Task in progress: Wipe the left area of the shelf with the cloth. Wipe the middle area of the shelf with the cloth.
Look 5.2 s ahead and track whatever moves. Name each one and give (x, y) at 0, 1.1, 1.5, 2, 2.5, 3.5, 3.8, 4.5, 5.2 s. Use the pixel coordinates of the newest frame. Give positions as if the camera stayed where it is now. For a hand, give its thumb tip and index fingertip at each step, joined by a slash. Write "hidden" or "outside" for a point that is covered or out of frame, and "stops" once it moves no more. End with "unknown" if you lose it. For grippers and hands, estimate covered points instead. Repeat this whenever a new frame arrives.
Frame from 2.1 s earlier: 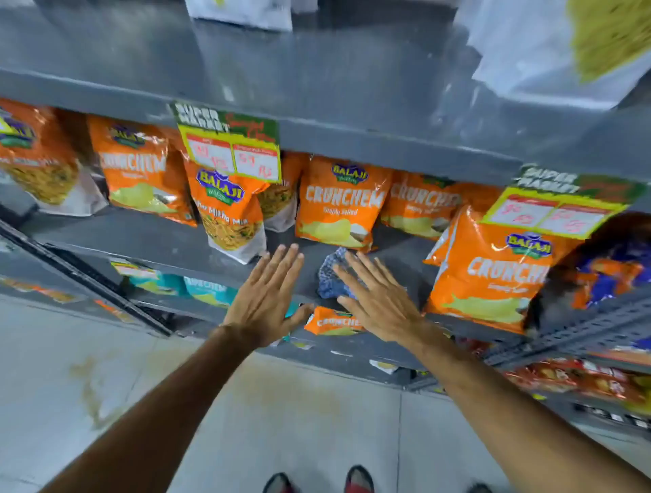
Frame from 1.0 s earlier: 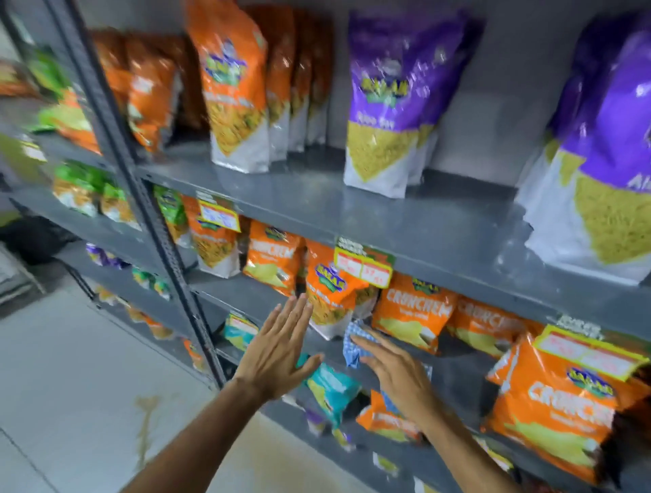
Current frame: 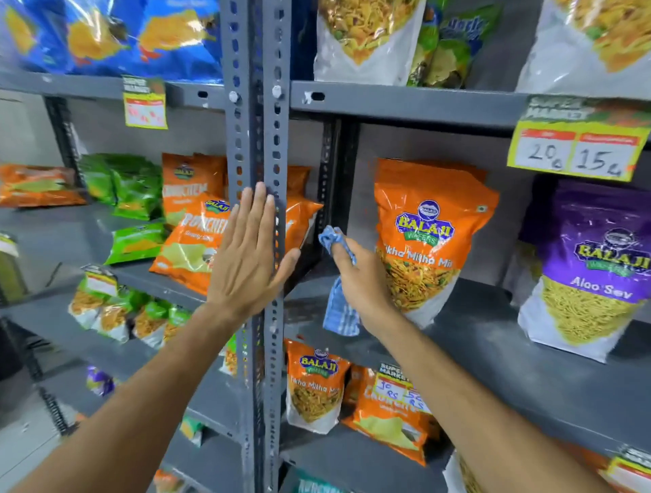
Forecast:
blue checkered cloth: (341, 295) (333, 297) (331, 278) (330, 295) (348, 325) (339, 344) (332, 320) (424, 375) (472, 300)
left hand: (293, 245)/(264, 196) (290, 238)/(265, 197) (289, 239)/(266, 198) (289, 238)/(266, 197) (287, 238)/(266, 198) (289, 240)/(266, 198) (288, 241)/(264, 199) (380, 330)/(349, 296) (395, 345)/(351, 300)
right hand: (338, 245)/(334, 236) (314, 272)/(313, 274) (329, 249)/(328, 248) (307, 263)/(310, 273) (320, 288)/(314, 285) (339, 339)/(318, 331) (326, 298)/(314, 279) (397, 348)/(382, 328) (472, 268)/(469, 266)

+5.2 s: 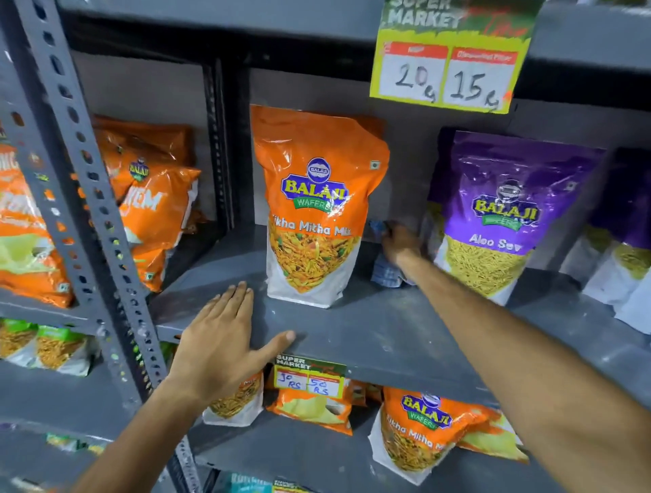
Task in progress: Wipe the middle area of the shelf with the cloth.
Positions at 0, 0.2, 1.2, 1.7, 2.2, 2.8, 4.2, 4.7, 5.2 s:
blue checkered cloth: (387, 266) (386, 272) (433, 322) (379, 274) (384, 292) (408, 342) (437, 376) (491, 369) (520, 409)
left hand: (290, 332)/(247, 284) (290, 330)/(249, 282) (292, 333)/(249, 285) (288, 330)/(249, 279) (290, 332)/(251, 283) (292, 335)/(249, 288) (289, 334)/(248, 288) (294, 344)/(275, 289) (408, 387)/(377, 299)
right hand: (384, 232)/(383, 231) (364, 239)/(362, 239) (408, 299)/(391, 283) (367, 243)/(360, 241) (372, 263)/(356, 253) (383, 313)/(360, 307) (412, 338)/(384, 323) (460, 337)/(434, 323) (480, 375)/(450, 361)

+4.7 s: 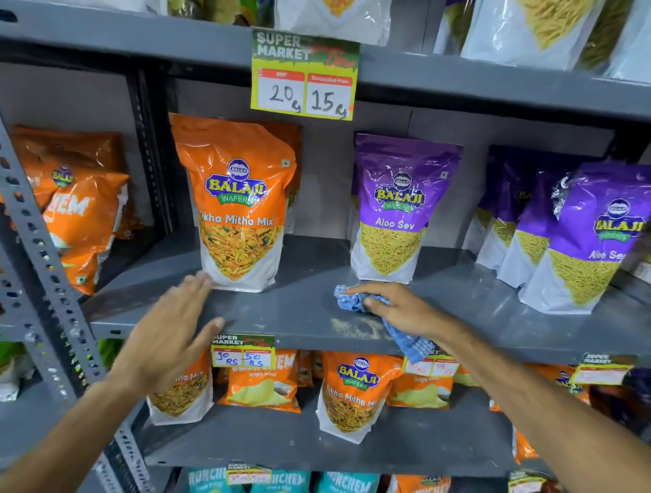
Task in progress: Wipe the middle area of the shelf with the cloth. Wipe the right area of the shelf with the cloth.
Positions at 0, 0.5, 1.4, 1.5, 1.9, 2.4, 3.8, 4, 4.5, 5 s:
blue checkered cloth: (392, 323) (409, 349) (464, 355) (476, 352) (463, 291) (433, 266) (503, 336) (465, 316) (494, 362) (631, 390)
left hand: (223, 322)/(207, 279) (325, 345)/(301, 279) (372, 360)/(347, 290) (395, 354)/(363, 284) (405, 345)/(361, 280) (406, 347)/(367, 281) (403, 345)/(362, 282) (405, 345)/(363, 281) (458, 365)/(426, 296) (593, 353)/(509, 291)
right hand: (368, 302)/(347, 293) (380, 327)/(358, 320) (442, 322)/(424, 311) (448, 318)/(432, 306) (457, 266)/(448, 258) (424, 249)/(411, 248) (484, 310)/(465, 295) (451, 287)/(436, 273) (472, 338)/(456, 319) (599, 344)/(580, 330)

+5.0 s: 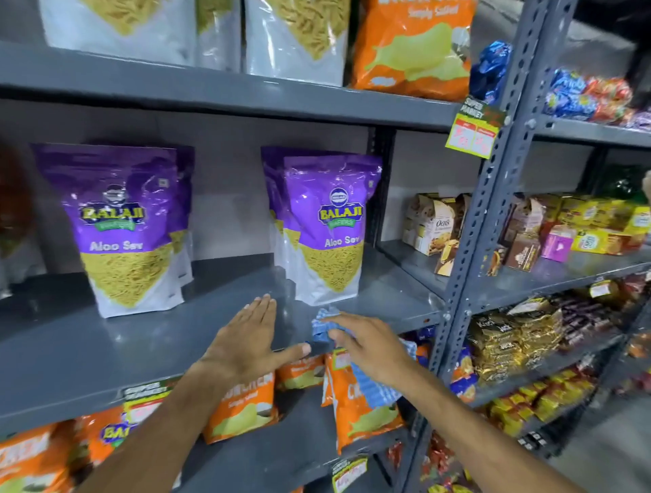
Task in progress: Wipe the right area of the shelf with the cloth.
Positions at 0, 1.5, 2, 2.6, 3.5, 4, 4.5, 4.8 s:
blue checkered cloth: (361, 366) (393, 305) (431, 325) (379, 275) (390, 296) (394, 350) (264, 310) (253, 294)
left hand: (306, 346)/(270, 293) (318, 345)/(276, 294) (322, 344)/(277, 293) (314, 345)/(274, 290) (315, 346)/(277, 294) (308, 350)/(268, 299) (244, 360)/(201, 314) (241, 359)/(202, 312)
right hand: (333, 330)/(326, 318) (381, 284)/(368, 280) (421, 291)/(405, 277) (364, 253)/(356, 249) (377, 277)/(366, 265) (381, 312)/(366, 296) (262, 293)/(243, 267) (246, 276)/(245, 262)

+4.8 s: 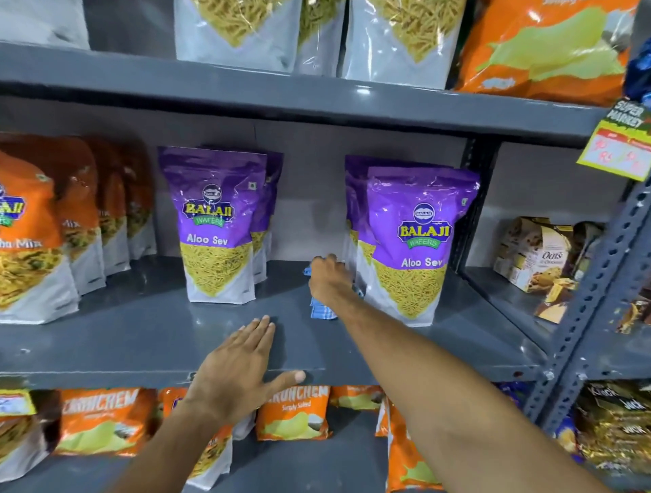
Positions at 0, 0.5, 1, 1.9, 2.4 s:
blue checkered cloth: (321, 303) (314, 327) (337, 335) outside (318, 476)
left hand: (301, 370)/(272, 313) (302, 373)/(274, 313) (302, 373)/(273, 319) outside outside/(269, 470)
right hand: (317, 283)/(318, 269) (314, 299)/(313, 291) (319, 327)/(303, 314) outside outside/(295, 468)

